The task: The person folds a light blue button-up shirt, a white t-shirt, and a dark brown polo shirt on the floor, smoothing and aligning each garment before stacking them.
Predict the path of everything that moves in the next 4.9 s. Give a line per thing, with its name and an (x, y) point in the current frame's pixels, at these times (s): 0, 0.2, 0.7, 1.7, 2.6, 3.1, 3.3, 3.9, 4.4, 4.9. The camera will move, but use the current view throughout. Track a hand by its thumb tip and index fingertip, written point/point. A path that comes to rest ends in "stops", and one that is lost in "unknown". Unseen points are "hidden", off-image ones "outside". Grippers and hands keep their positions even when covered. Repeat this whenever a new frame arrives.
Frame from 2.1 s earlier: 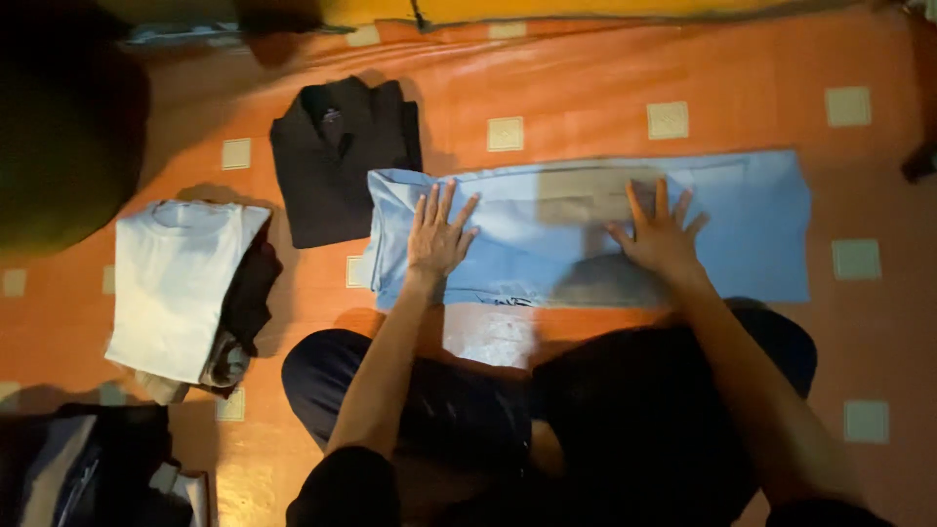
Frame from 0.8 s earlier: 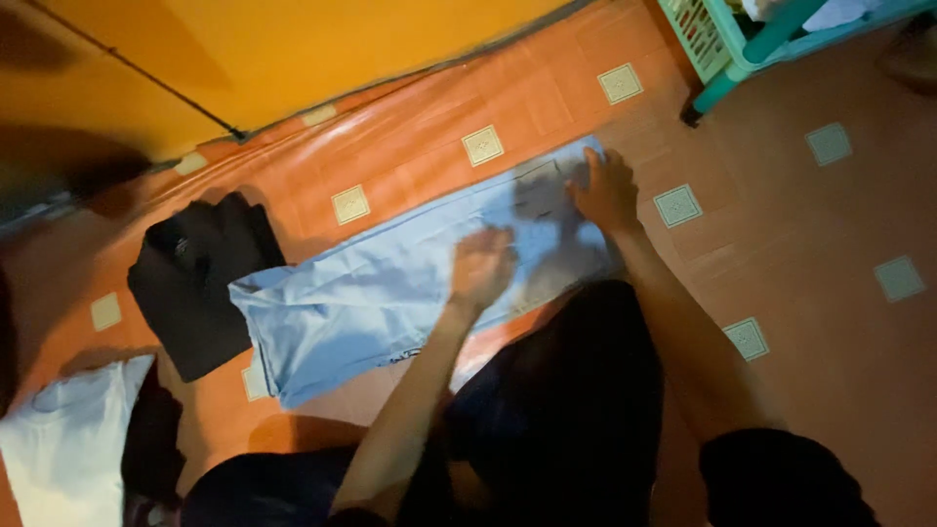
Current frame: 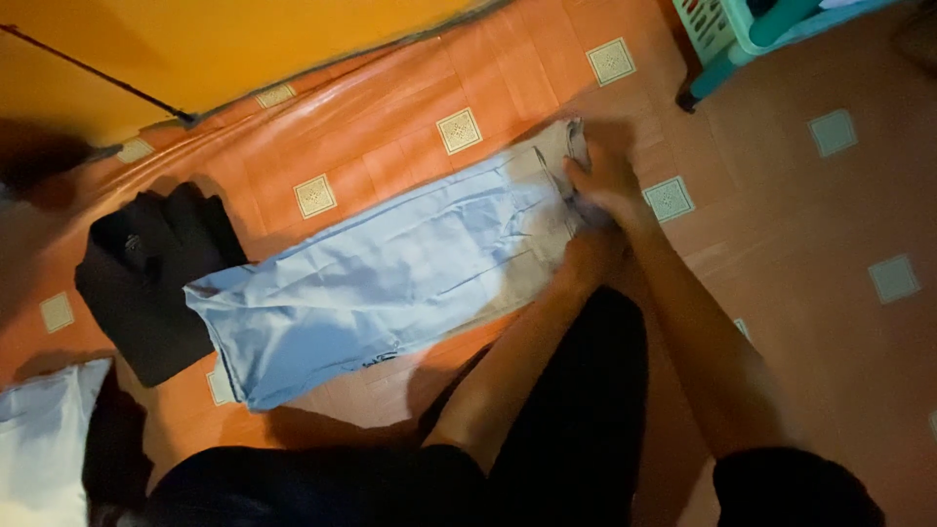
light blue button-up shirt: (410, 271) (405, 273) (392, 300) (419, 266) (388, 319) (380, 316) (380, 316) (385, 287) (391, 287) (398, 276)
left hand: (628, 242)/(624, 230) (622, 246)/(616, 236) (536, 321)/(530, 311) (621, 260)/(604, 262) (373, 357)/(342, 334) (359, 307)/(334, 289) (383, 298)/(347, 266) (376, 294)/(373, 287) (369, 291)/(364, 289) (373, 292)/(359, 284)
right hand: (564, 163)/(579, 158) (560, 155)/(574, 135) (466, 212)/(476, 194) (553, 175)/(546, 131) (325, 299)/(291, 263) (414, 271)/(421, 228) (427, 269)/(440, 226) (437, 277)/(438, 259) (447, 269)/(458, 259) (469, 256)/(479, 247)

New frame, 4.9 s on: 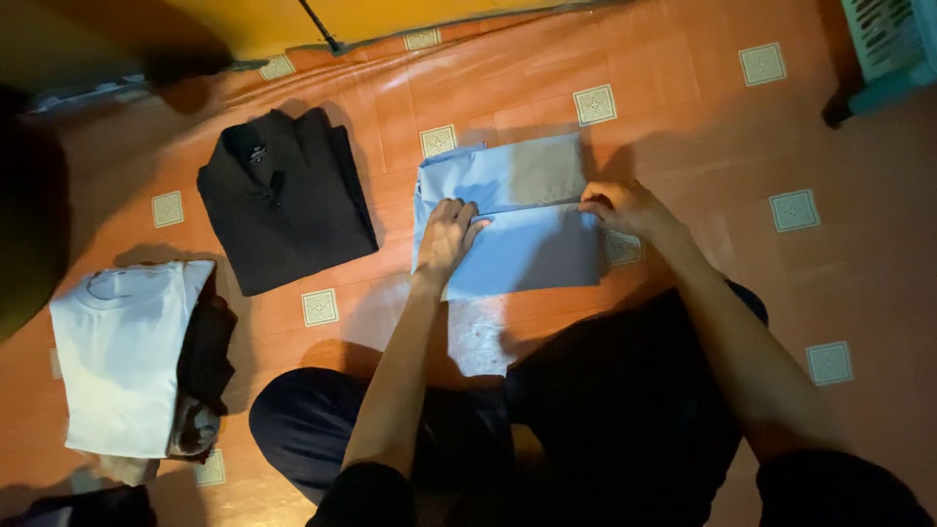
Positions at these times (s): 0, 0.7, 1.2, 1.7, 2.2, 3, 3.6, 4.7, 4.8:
light blue button-up shirt: (509, 214) (510, 215) (507, 218) (506, 220) (508, 218) (508, 218) (508, 218) (548, 198) (569, 165)
left hand: (487, 224)/(474, 213) (465, 202)/(458, 198) (426, 153)/(429, 157) (428, 157)/(416, 152) (492, 213)/(475, 184) (487, 219)/(472, 188) (490, 219)/(475, 188) (496, 180)/(500, 138) (494, 158)/(500, 105)
right hand: (578, 208)/(587, 204) (574, 201)/(585, 195) (532, 220)/(537, 205) (532, 216)/(540, 207) (525, 210)/(537, 176) (517, 219)/(530, 175) (527, 215)/(543, 169) (582, 168)/(577, 129) (599, 131)/(584, 91)

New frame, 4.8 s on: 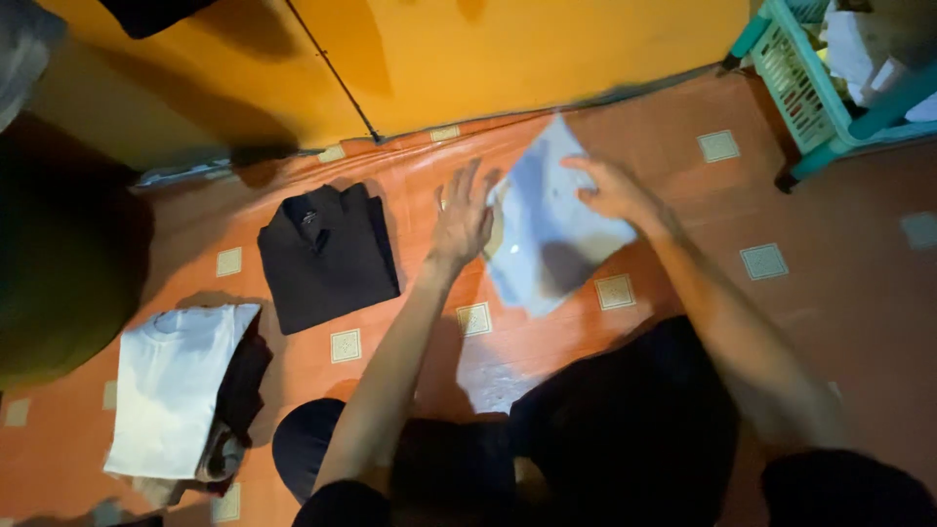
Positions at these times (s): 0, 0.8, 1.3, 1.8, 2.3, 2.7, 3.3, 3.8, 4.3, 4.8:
light blue button-up shirt: (553, 220) (547, 230) (527, 277) (533, 283) (533, 291) (531, 301) (389, 253) (326, 228) (326, 230) (323, 248)
left hand: (490, 211)/(494, 171) (479, 250)/(475, 250) (484, 303)/(470, 306) (486, 247)/(481, 237) (467, 248)/(433, 240) (479, 278)/(459, 292) (327, 241)/(301, 230) (311, 273)/(294, 250) (311, 248)/(287, 244) (297, 274)/(269, 263)
right hand: (576, 193)/(562, 163) (571, 300)/(553, 288) (572, 275)/(584, 245) (559, 240)/(576, 227) (567, 246)/(581, 241) (553, 273)/(575, 247) (426, 220)/(448, 188) (386, 243)/(389, 205) (381, 245)/(384, 206) (385, 245)/(386, 212)

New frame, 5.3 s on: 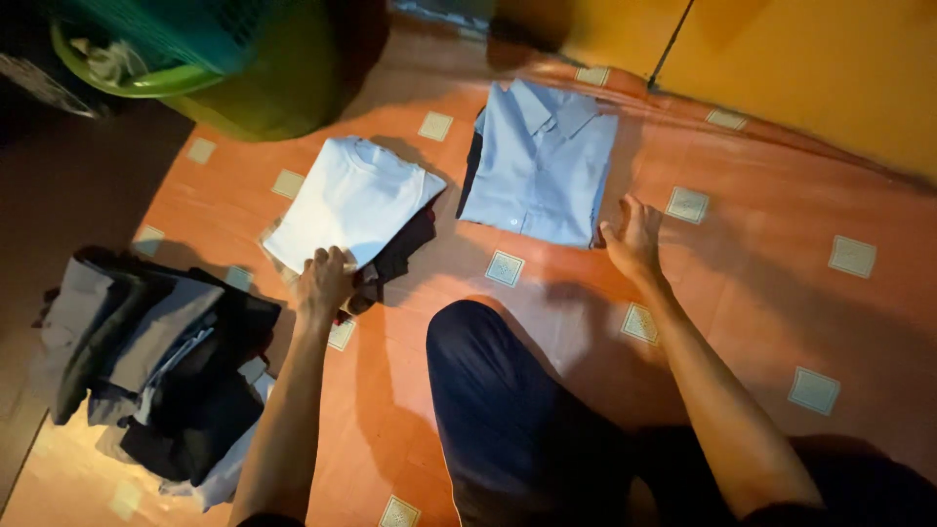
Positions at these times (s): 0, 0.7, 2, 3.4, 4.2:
white t-shirt: (351, 202) (762, 219) (774, 295) (810, 269) (923, 311)
left hand: (349, 283)/(336, 257) (647, 156)/(689, 160) (558, 249)/(562, 222) (684, 255)/(687, 234) (687, 191)/(656, 140)
right hand: (602, 224)/(628, 193) (781, 245)/(755, 225) outside (809, 323)/(837, 309) outside

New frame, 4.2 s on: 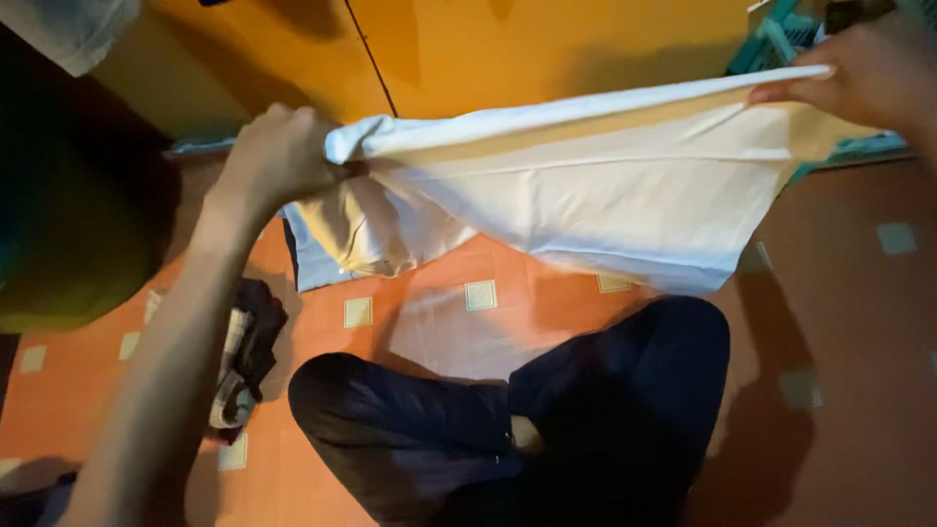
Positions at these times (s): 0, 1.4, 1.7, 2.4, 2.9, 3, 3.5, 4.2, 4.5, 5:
white t-shirt: (571, 183) (572, 146) (557, 194) (565, 204) (558, 208) (557, 211) (569, 197) (571, 213) (566, 219) (569, 227)
left hand: (365, 179)/(328, 154) (438, 226)/(443, 209) (450, 296)/(464, 276) (449, 304)/(449, 292) (459, 323)/(465, 303) (454, 316)/(460, 289) (423, 240)/(399, 217) (401, 286)/(398, 280) (407, 293)/(397, 286) (413, 317)/(407, 296)
right hand: (765, 105)/(808, 96) (740, 204)/(722, 187) (703, 275)/(701, 266) (715, 274)/(713, 273) (708, 286)/(717, 283) (708, 287)/(711, 281) (702, 233)/(725, 215) (732, 271)/(754, 248) (728, 259)/(742, 233) (513, 257)/(501, 242)

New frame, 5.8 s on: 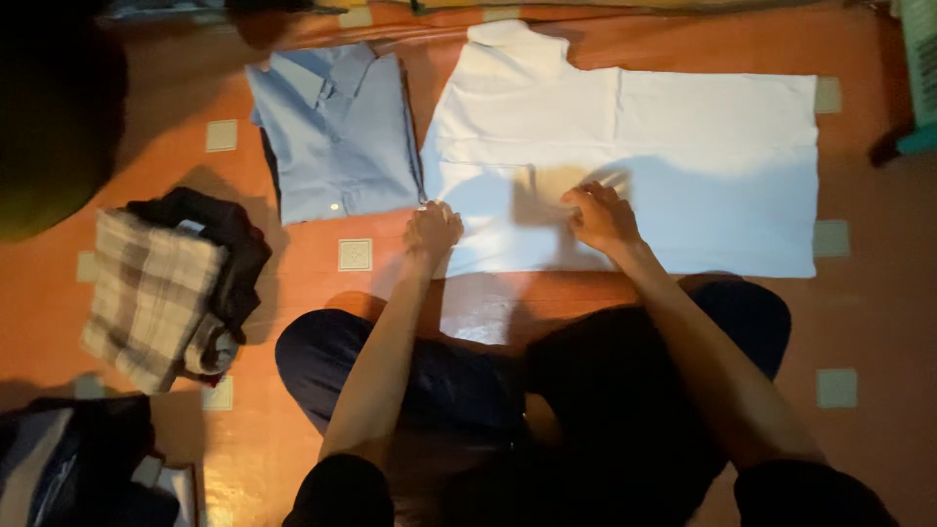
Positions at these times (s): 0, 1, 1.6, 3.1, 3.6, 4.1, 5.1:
left hand: (453, 213)/(432, 206) (451, 198)/(442, 189) (436, 168)/(451, 183) (459, 236)/(453, 209) (455, 241)/(453, 213) (485, 260)/(484, 223) (489, 234)/(488, 205)
right hand: (571, 218)/(562, 198) (524, 194)/(523, 162) (531, 189)/(531, 181) (524, 214)/(520, 206) (551, 235)/(535, 227) (618, 241)/(610, 219) (718, 246)/(720, 234)

